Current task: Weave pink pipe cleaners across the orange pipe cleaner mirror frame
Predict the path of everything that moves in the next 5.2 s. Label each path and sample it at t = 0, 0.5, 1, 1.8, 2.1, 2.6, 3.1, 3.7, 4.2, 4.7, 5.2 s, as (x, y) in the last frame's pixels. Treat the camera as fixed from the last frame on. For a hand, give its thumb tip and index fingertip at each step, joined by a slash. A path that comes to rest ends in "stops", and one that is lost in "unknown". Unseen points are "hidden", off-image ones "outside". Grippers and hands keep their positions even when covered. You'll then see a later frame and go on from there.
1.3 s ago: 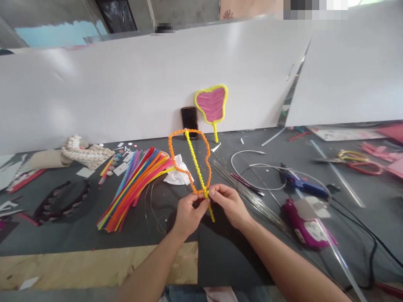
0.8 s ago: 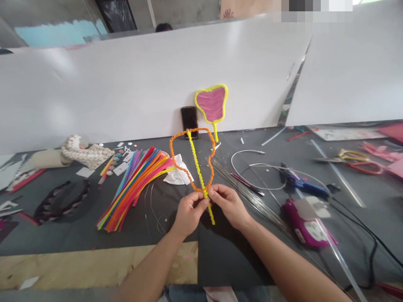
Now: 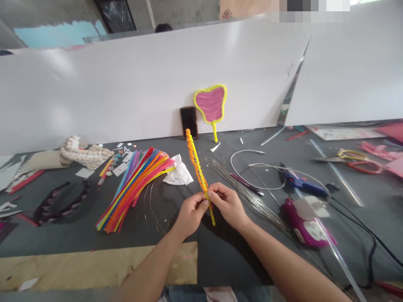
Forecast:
orange pipe cleaner mirror frame with yellow stem: (198, 167) (185, 177) (202, 165) (198, 167) (201, 166) (197, 168) (205, 167) (211, 171) (209, 171) (209, 170) (204, 170)
left hand: (210, 199)/(212, 204) (210, 203)/(210, 207) (212, 200)/(215, 202) (212, 200)/(211, 197) (210, 199)/(210, 199) (212, 199)/(212, 201) (213, 200)/(214, 206) (216, 207)/(215, 214) (214, 204)/(214, 209) (215, 205)/(213, 209) (213, 200)/(210, 201)
right hand: (208, 191)/(209, 196) (207, 194)/(206, 197) (209, 191)/(209, 197) (208, 192)/(209, 195) (207, 191)/(208, 196) (208, 191)/(208, 197) (209, 194)/(209, 197) (212, 199)/(211, 204) (212, 194)/(214, 206) (211, 195)/(211, 202) (218, 183)/(211, 183)

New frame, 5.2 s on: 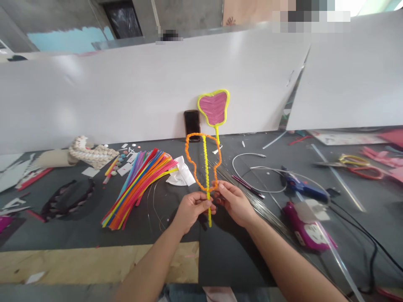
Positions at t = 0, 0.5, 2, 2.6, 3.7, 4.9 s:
orange pipe cleaner mirror frame with yellow stem: (207, 171) (213, 174) (211, 185) (210, 184) (204, 179) (195, 184)
left hand: (215, 200)/(212, 201) (213, 200)/(211, 198) (207, 196)/(211, 200) (215, 201)/(209, 201) (209, 195)/(206, 195) (180, 181)/(182, 186)
right hand: (220, 184)/(213, 184) (213, 190)/(212, 191) (220, 184)/(219, 183) (225, 181)/(225, 178) (209, 196)/(206, 191) (200, 213)/(203, 219)

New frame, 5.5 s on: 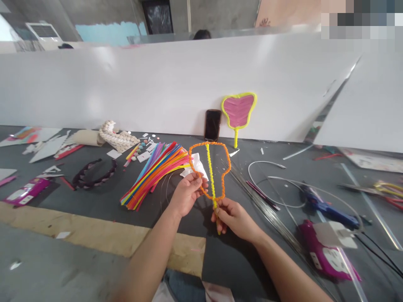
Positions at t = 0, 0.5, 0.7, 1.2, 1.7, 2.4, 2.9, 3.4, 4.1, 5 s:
orange pipe cleaner mirror frame with yellow stem: (212, 179) (211, 179) (219, 185) (222, 187) (221, 187) (220, 227) (220, 232) (221, 231) (222, 230) (218, 232)
left hand: (203, 179)/(202, 178) (221, 194)/(215, 192) (228, 203)/(222, 199) (234, 204)/(224, 201) (231, 203)/(225, 197) (210, 185)/(208, 179) (203, 190)/(211, 188) (234, 296)/(237, 258) (217, 257)/(224, 246) (221, 254)/(227, 250)
right hand: (213, 209)/(216, 214) (230, 188)/(229, 191) (236, 185)/(231, 186) (241, 182)/(235, 188) (242, 180)/(236, 179) (233, 191)/(229, 190) (246, 186)/(242, 180) (244, 246)/(232, 238) (233, 260)/(235, 254) (239, 255)/(230, 246)

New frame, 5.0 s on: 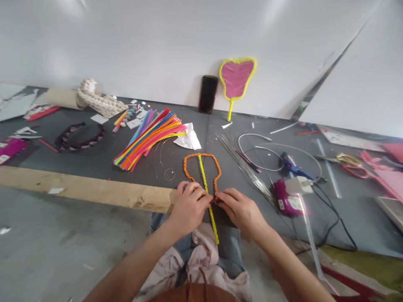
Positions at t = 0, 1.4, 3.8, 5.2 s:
orange pipe cleaner mirror frame with yellow stem: (206, 187) (207, 188) (206, 187) (210, 164)
left hand: (208, 202)/(213, 199) (208, 202)/(214, 201) outside/(192, 292) (208, 159)/(210, 157)
right hand: (222, 202)/(216, 196) (219, 195)/(215, 200) (224, 191)/(219, 190) (237, 142)/(232, 144)

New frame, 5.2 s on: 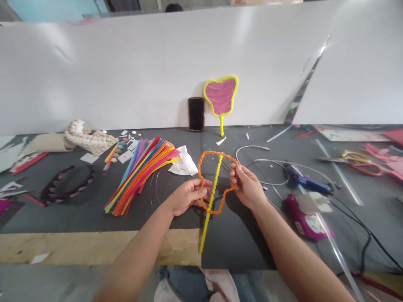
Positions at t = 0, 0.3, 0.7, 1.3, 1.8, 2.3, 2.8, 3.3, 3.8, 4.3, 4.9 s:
orange pipe cleaner mirror frame with yellow stem: (213, 193) (207, 186) (211, 185) (211, 188) (202, 174) (203, 170) (207, 168) (209, 171) (205, 162) (205, 162) (198, 155)
left hand: (209, 191)/(211, 185) (210, 192)/(203, 184) (214, 197)/(210, 183) (218, 203)/(213, 188) (214, 193)/(208, 184) (213, 192)/(207, 180) (211, 186)/(207, 185) (216, 192)/(215, 193) (215, 191)/(213, 191) (215, 192)/(213, 192) (205, 184)/(201, 187)
right hand: (236, 165)/(232, 167) (232, 169)/(225, 168) (226, 174)/(222, 174) (227, 173)/(223, 175) (222, 176)/(215, 178) (217, 182)/(217, 185) (218, 181)/(217, 183) (221, 179)/(219, 180) (213, 186)/(209, 184) (212, 186)/(210, 186) (205, 193)/(203, 192)

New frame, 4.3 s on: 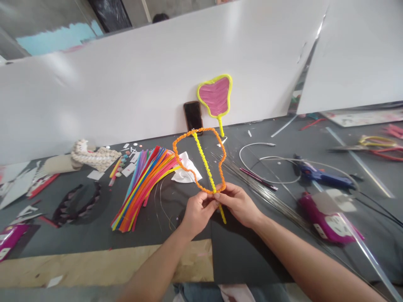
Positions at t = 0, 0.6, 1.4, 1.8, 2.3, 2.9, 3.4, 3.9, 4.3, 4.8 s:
orange pipe cleaner mirror frame with yellow stem: (207, 168) (199, 162) (228, 149) (216, 147) (200, 161) (188, 152) (193, 168) (189, 173) (191, 178) (211, 179)
left hand: (220, 199)/(219, 199) (209, 192)/(206, 195) (222, 201)/(220, 204) (220, 199)/(219, 198) (184, 182)/(189, 169) (214, 174)/(210, 154) (147, 117)/(159, 118) (161, 130)/(170, 130) (164, 132)/(171, 135) (193, 129)/(196, 137)
right hand: (216, 195)/(214, 193) (210, 202)/(208, 201) (216, 191)/(216, 194) (215, 191)/(216, 194) (210, 204)/(211, 205) (209, 204)/(211, 208) (211, 208)/(211, 209) (209, 214)/(212, 218) (209, 220)/(211, 224) (238, 174)/(227, 167)

